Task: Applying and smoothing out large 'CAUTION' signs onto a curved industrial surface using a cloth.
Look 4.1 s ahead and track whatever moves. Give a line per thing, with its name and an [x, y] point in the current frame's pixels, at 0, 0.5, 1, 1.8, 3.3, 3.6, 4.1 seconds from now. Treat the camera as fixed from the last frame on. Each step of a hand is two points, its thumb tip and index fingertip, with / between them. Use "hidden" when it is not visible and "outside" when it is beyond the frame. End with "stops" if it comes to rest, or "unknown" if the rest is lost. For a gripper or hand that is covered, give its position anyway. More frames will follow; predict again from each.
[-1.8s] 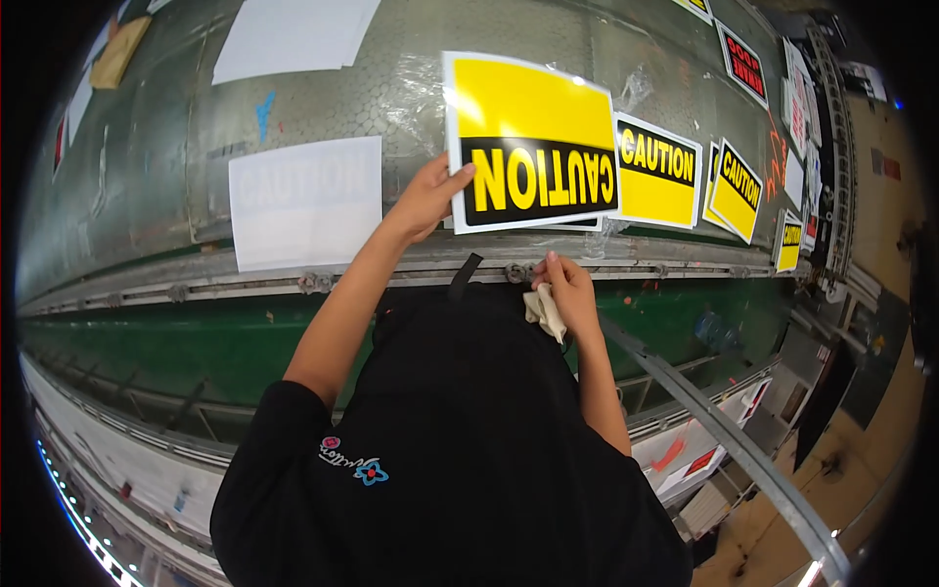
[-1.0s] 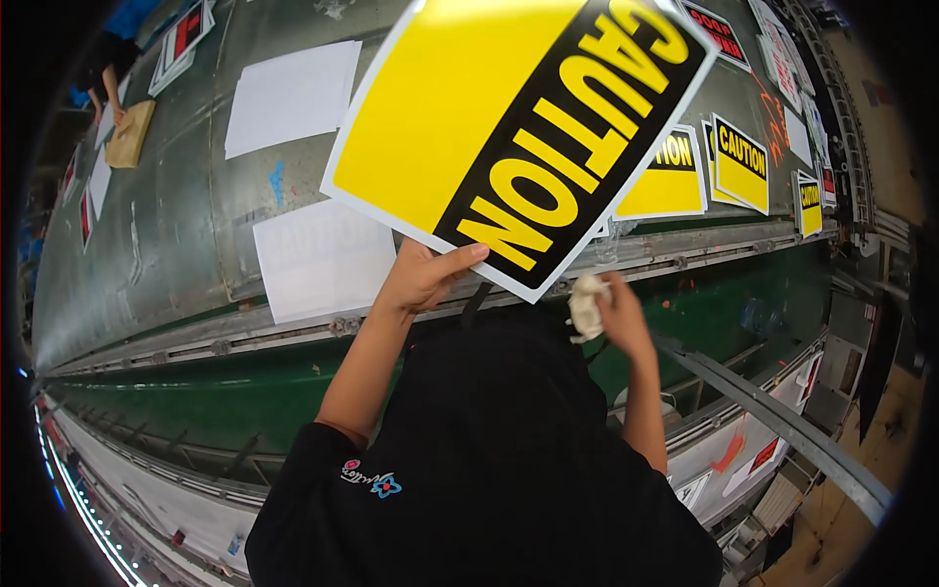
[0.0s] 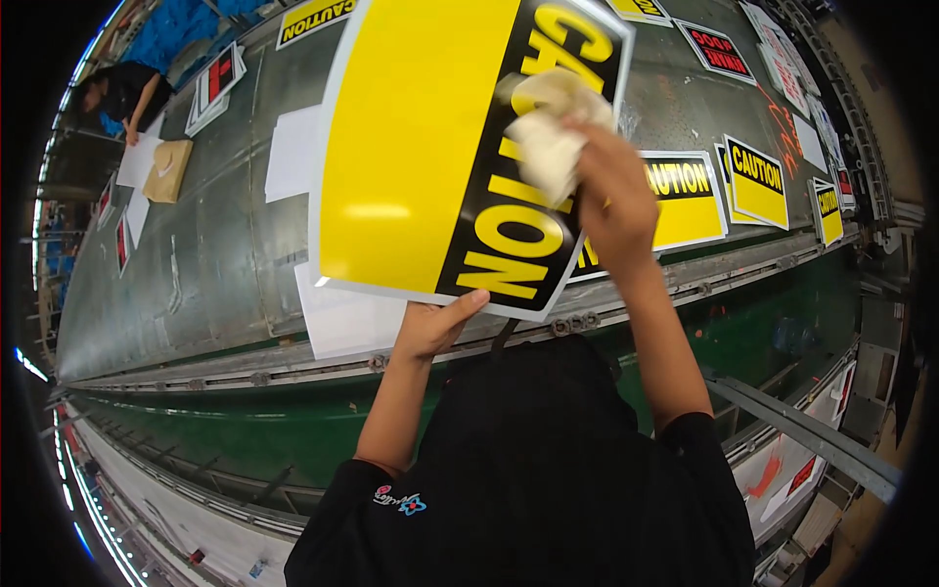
cream wiping cloth: [552, 129] [582, 313] [642, 294] [647, 262] hidden hidden hidden
yellow CAUTION sign: [462, 147] [539, 136] [671, 201] [670, 193] [662, 200] stops
yellow CAUTION sign: [587, 258] [587, 258] [587, 258] [587, 258] [496, 238] [472, 251] [473, 247]
left hand: [480, 300]/[470, 248] [498, 294]/[492, 257] [525, 239]/[520, 216] [475, 315]/[475, 317] [494, 299]/[502, 303] stops
right hand: [588, 173]/[582, 158] [599, 279]/[577, 261] [661, 252]/[655, 245] [663, 228]/[652, 235] [507, 304]/[502, 292] [510, 300]/[505, 289] [513, 299]/[506, 290]

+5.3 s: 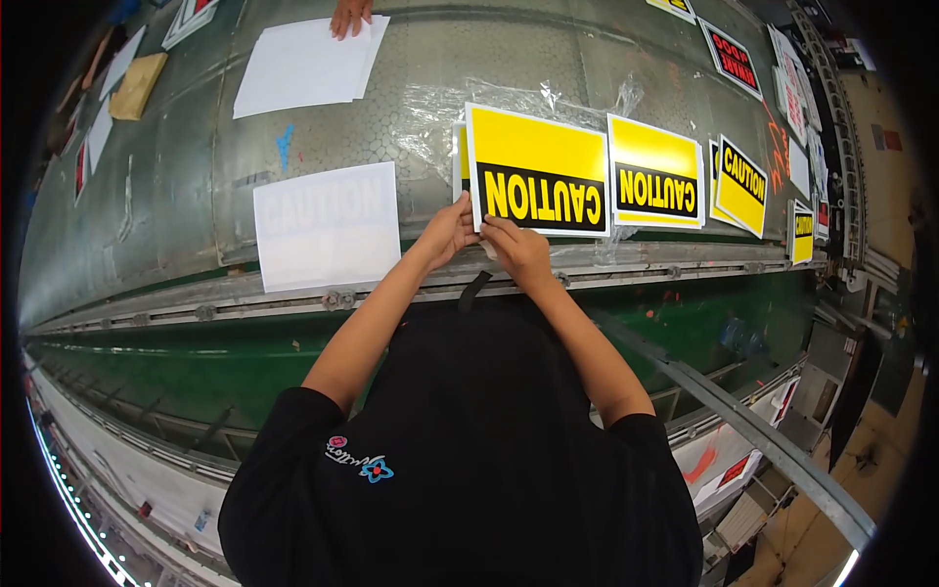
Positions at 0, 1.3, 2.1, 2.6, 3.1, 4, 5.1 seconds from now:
cream wiping cloth: [489, 248] [496, 256] [490, 256] [683, 157] [678, 256] [674, 228] [633, 228]
yellow CAUTION sign: [540, 170] [536, 168] [532, 171] [639, 105] [491, 173] [448, 107] [435, 93]
yellow CAUTION sign: [462, 158] [462, 158] [461, 188] [525, 182] [543, 191] [610, 231] [610, 231]
left hand: [470, 198]/[488, 209] [470, 201]/[494, 207] [478, 217]/[485, 233] [465, 220]/[457, 234] [371, 132]/[441, 132] [374, 171]/[392, 143] [338, 173]/[362, 138]
right hand: [492, 239]/[487, 230] [483, 235]/[492, 216] [498, 228]/[495, 210] [711, 142]/[715, 131] [638, 282]/[646, 282] [764, 230]/[729, 204] [654, 239]/[656, 224]

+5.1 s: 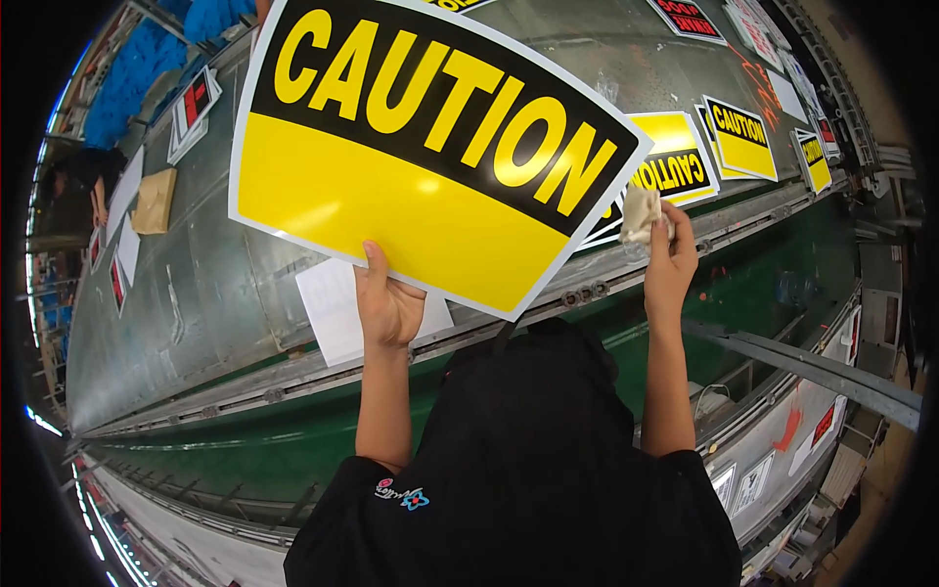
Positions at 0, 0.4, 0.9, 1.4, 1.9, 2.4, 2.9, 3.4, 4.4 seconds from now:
cream wiping cloth: [641, 216] [586, 277] [515, 303] [509, 292] [573, 316] [704, 289] [727, 283] [659, 283] [655, 267]
yellow CAUTION sign: [425, 154] [434, 164] [329, 235] [316, 235] [314, 240] [373, 226] [380, 220] [456, 180] [649, 159]
yellow CAUTION sign: [605, 222] [605, 222] [605, 222] [571, 221] [649, 241] [625, 82] [610, 53] [814, 178] [788, 129]
left hand: [363, 246]/[376, 211] [361, 250]/[374, 215] [281, 280]/[309, 249] [272, 286]/[300, 256] [288, 271]/[319, 244] [318, 261]/[349, 234] [324, 258]/[358, 226] [387, 221]/[421, 191] [613, 111]/[598, 113]
right hand: [663, 220]/[661, 205] [608, 259]/[599, 251] [526, 280]/[515, 288] [520, 271]/[518, 276] [588, 288]/[582, 277] [719, 258]/[714, 249] [741, 248]/[734, 238] [659, 266]/[658, 254] [650, 243]/[645, 247]

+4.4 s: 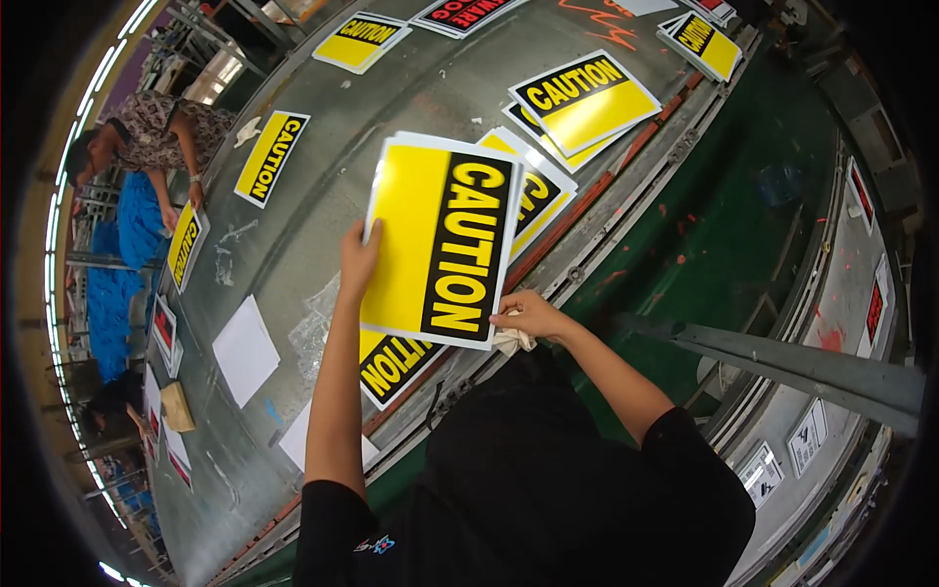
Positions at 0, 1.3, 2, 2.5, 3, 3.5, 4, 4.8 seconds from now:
cream wiping cloth: [512, 339] [512, 310] [504, 329] [468, 361] [457, 404] [462, 408] [450, 410] hidden
yellow CAUTION sign: [440, 242] [487, 212] stops
yellow CAUTION sign: [448, 142] [427, 177] hidden hidden hidden hidden hidden hidden
left hand: [379, 225]/[379, 228] [358, 385]/[358, 380] [395, 402]/[389, 396] [400, 401]/[389, 397] [399, 403]/[395, 404] [398, 402]/[403, 404] [399, 408]/[408, 412] [396, 411]/[409, 416]
right hand: [492, 321]/[494, 324] [503, 281]/[507, 292] [496, 317]/[500, 302] [458, 363]/[465, 356] [432, 398]/[442, 390] [433, 400]/[445, 394] [428, 398]/[440, 395] [407, 406]/[406, 400]

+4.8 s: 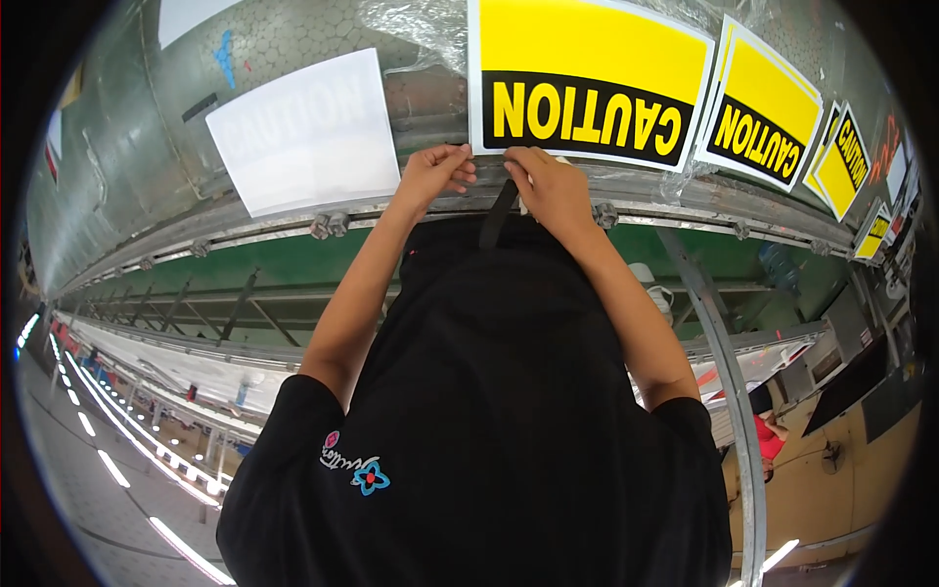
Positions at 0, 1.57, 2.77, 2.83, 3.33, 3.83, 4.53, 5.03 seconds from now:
cream wiping cloth: hidden hidden hidden hidden hidden hidden [742, 241] [669, 233]
yellow CAUTION sign: [590, 81] [594, 68] [588, 69] [590, 66] [707, 60] [889, 220] [558, 199] [454, 214]
left hand: [467, 148]/[471, 160] [499, 142]/[509, 145] [497, 145]/[493, 147] [498, 145]/[493, 147] [494, 143]/[487, 149] [494, 58]/[561, 57] [381, 211]/[590, 187] [449, 173]/[612, 161]
right hand: [511, 169]/[513, 158] [512, 149]/[500, 137] [507, 157]/[498, 146] [508, 155]/[503, 147] [654, 250]/[654, 253] unknown

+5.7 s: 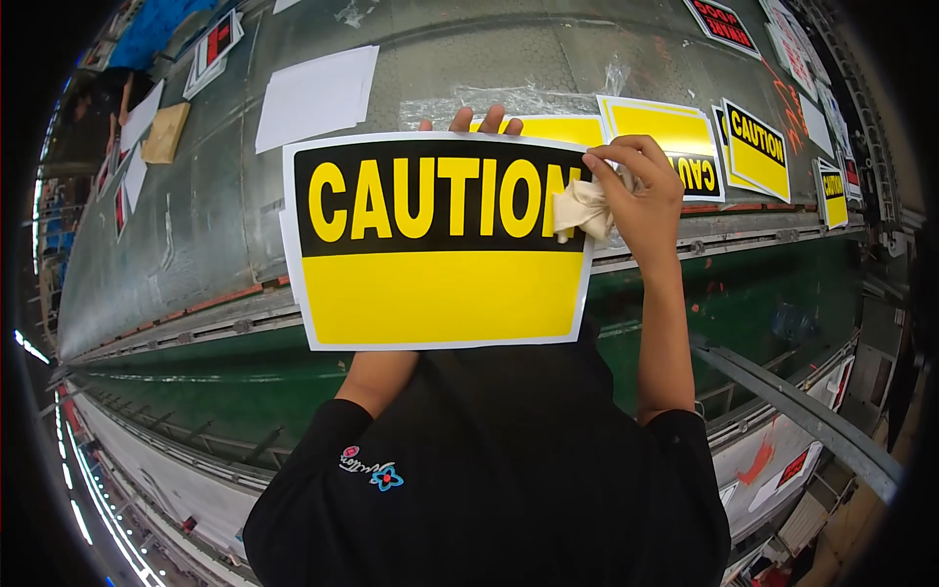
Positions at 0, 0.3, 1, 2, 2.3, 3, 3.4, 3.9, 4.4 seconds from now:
cream wiping cloth: [584, 210] [621, 242] [644, 230] [638, 231] [646, 200] [614, 265] [602, 239] [616, 222] [621, 223]
yellow CAUTION sign: [443, 242] [444, 245] [440, 261] [426, 287] [420, 275] [442, 436] [415, 379] [431, 355] [450, 338]
yellow CAUTION sign: hidden hidden hidden hidden [553, 155] [388, 249] [375, 253] [383, 261] [382, 268]
left hand: [408, 142]/[462, 117] [384, 165]/[418, 112] [266, 187]/[281, 257] [254, 242]/[282, 311] [290, 189]/[335, 173] [272, 198]/[313, 231] [289, 179]/[324, 199] [275, 215]/[312, 219] [274, 226]/[313, 220]
right hand: [597, 164]/[602, 155] [623, 173]/[626, 176] [617, 160]/[591, 144] [613, 191]/[619, 169] [611, 187]/[617, 162] [613, 425]/[583, 178] [571, 327]/[582, 141] [565, 295]/[600, 138] [562, 277]/[608, 142]

